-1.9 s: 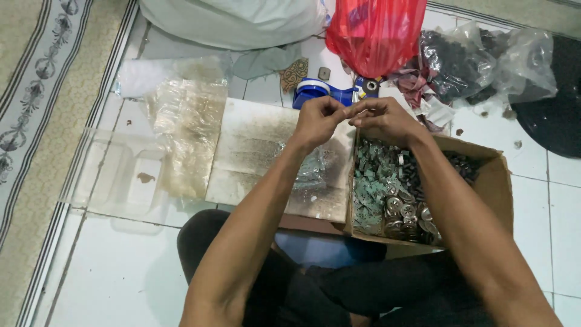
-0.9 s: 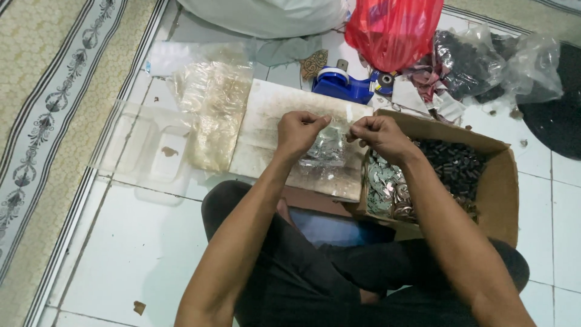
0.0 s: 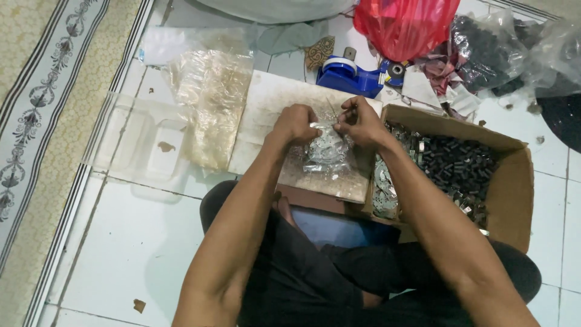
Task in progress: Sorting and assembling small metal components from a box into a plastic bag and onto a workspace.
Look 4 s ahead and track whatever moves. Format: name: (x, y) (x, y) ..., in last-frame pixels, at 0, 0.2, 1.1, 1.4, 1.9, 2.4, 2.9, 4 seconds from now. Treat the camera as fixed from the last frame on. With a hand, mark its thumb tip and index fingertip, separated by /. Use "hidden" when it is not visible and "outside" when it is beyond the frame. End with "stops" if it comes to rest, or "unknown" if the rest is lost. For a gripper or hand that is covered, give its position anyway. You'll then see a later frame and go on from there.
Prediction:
small clear bag of metal parts: (327, 148) (327, 149) (334, 159) stops
left hand: (321, 134)/(316, 123) (323, 151)/(320, 125) (327, 178)/(329, 165) (321, 162)/(303, 139) (319, 148)/(315, 145) (317, 145)/(313, 144) (317, 145)/(312, 146) (319, 145)/(314, 150)
right hand: (337, 130)/(345, 108) (338, 134)/(346, 111) (343, 176)/(353, 161) (347, 156)/(367, 135) (349, 146)/(366, 131) (348, 143)/(366, 129) (346, 146)/(362, 132) (346, 148)/(354, 145)

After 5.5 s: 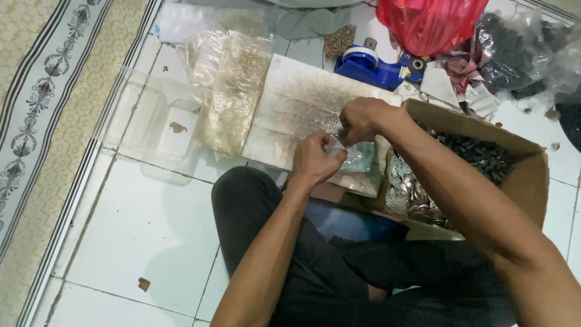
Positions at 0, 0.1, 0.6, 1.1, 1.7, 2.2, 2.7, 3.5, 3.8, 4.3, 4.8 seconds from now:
small clear bag of metal parts: (351, 155) (350, 155) (350, 155) (350, 155) (348, 158) (358, 135) (348, 146) (348, 151) (340, 135) (246, 107) (180, 115)
left hand: (344, 153)/(334, 148) (343, 155)/(332, 146) (344, 155)/(332, 145) (345, 156)/(331, 147) (344, 151)/(327, 109) (349, 149)/(348, 128) (342, 152)/(332, 142) (348, 163)/(336, 134) (340, 135)/(331, 124) (242, 108)/(230, 104) (177, 119)/(167, 116)
right hand: (346, 146)/(348, 135) (344, 145)/(346, 133) (346, 132)/(350, 129) (344, 133)/(348, 130) (351, 156)/(353, 134) (359, 151)/(360, 130) (372, 156)/(369, 147) (353, 158)/(362, 140) (355, 130)/(353, 116) (265, 108)/(265, 101) (193, 106)/(199, 97)

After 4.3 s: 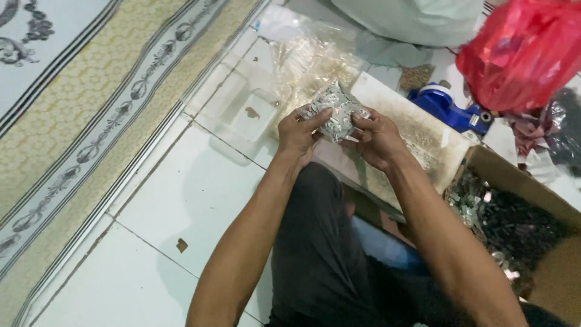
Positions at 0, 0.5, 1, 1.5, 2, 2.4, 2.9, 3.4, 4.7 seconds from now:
small clear bag of metal parts: (335, 111) (264, 102) (253, 109) (253, 107) (267, 108) stops
left hand: (338, 110)/(322, 104) (263, 105)/(253, 100) (252, 117)/(247, 120) (257, 116)/(245, 119) (271, 101)/(253, 99) (366, 125)/(352, 113) (465, 226)/(467, 226) (436, 236)/(424, 233) (434, 231)/(426, 233)
right hand: (352, 117)/(353, 110) (280, 97)/(285, 91) (270, 107)/(267, 105) (262, 113)/(266, 105) (341, 109)/(333, 120) (393, 180)/(394, 185) (489, 224)/(488, 221) (438, 237)/(441, 233) (429, 240)/(428, 234)

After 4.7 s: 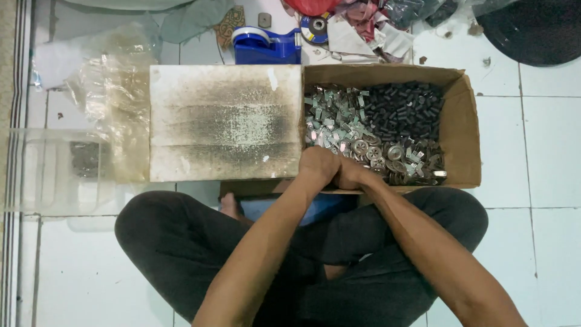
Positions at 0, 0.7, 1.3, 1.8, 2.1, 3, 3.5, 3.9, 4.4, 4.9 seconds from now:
bunch of thin curved metal pieces: hidden (337, 160) (333, 149) (337, 142) (335, 142) (322, 137) (245, 127) (241, 130) stops
left hand: (326, 165)/(323, 171) (325, 150)/(328, 142) (335, 152)/(335, 144) (333, 145)/(332, 139) (328, 144)/(327, 138) (323, 146)/(318, 122) (248, 131)/(233, 115) (231, 134)/(219, 107) (319, 152)/(326, 136) (324, 169)/(326, 170)
right hand: (328, 176)/(331, 168) (337, 161)/(338, 160) (335, 151)/(335, 147) (345, 153)/(343, 141) (352, 143)/(350, 134) (338, 135)/(337, 132) (264, 125)/(262, 117) (288, 127)/(276, 111) (333, 167)/(335, 164) (333, 168)/(335, 165)

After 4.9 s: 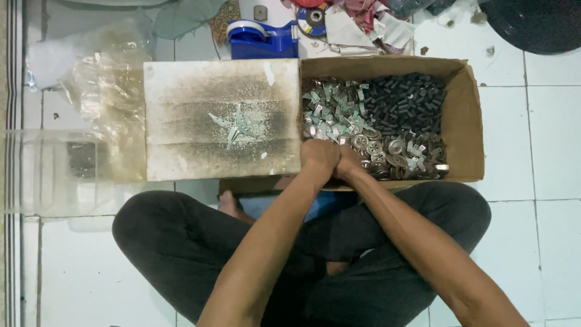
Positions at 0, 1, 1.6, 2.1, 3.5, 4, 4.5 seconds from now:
bunch of narrow flat metal pieces: hidden hidden (331, 144) (328, 135) (241, 132) stops
left hand: (322, 164)/(323, 165) (326, 151)/(327, 156) (338, 131)/(329, 121) (327, 134)/(323, 119) (238, 125)/(232, 99) (314, 141)/(317, 143) (308, 145)/(317, 140)
right hand: (331, 163)/(334, 159) (312, 170)/(312, 169) (327, 154)/(325, 152) (326, 147)/(334, 144) (261, 131)/(258, 107) (337, 158)/(336, 156) (327, 149)/(333, 150)

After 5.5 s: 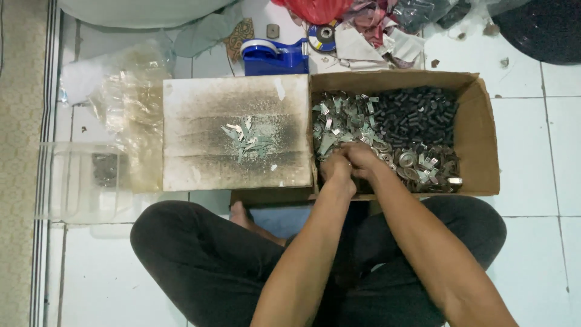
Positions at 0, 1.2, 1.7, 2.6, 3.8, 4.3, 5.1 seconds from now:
bunch of shiny perforated metal plates: hidden (352, 154) (348, 135) (244, 122) stops
left hand: (336, 155)/(338, 161) (333, 149)/(341, 145) (326, 139)/(329, 135) (260, 163)/(208, 117) (322, 149)/(327, 146) (324, 148)/(329, 141) (345, 149)/(329, 126)
right hand: (336, 151)/(340, 143) (360, 155)/(360, 140) (346, 140)/(350, 122) (269, 141)/(266, 102) (323, 171)/(328, 161) (331, 159)/(332, 160) (332, 153)/(335, 151)

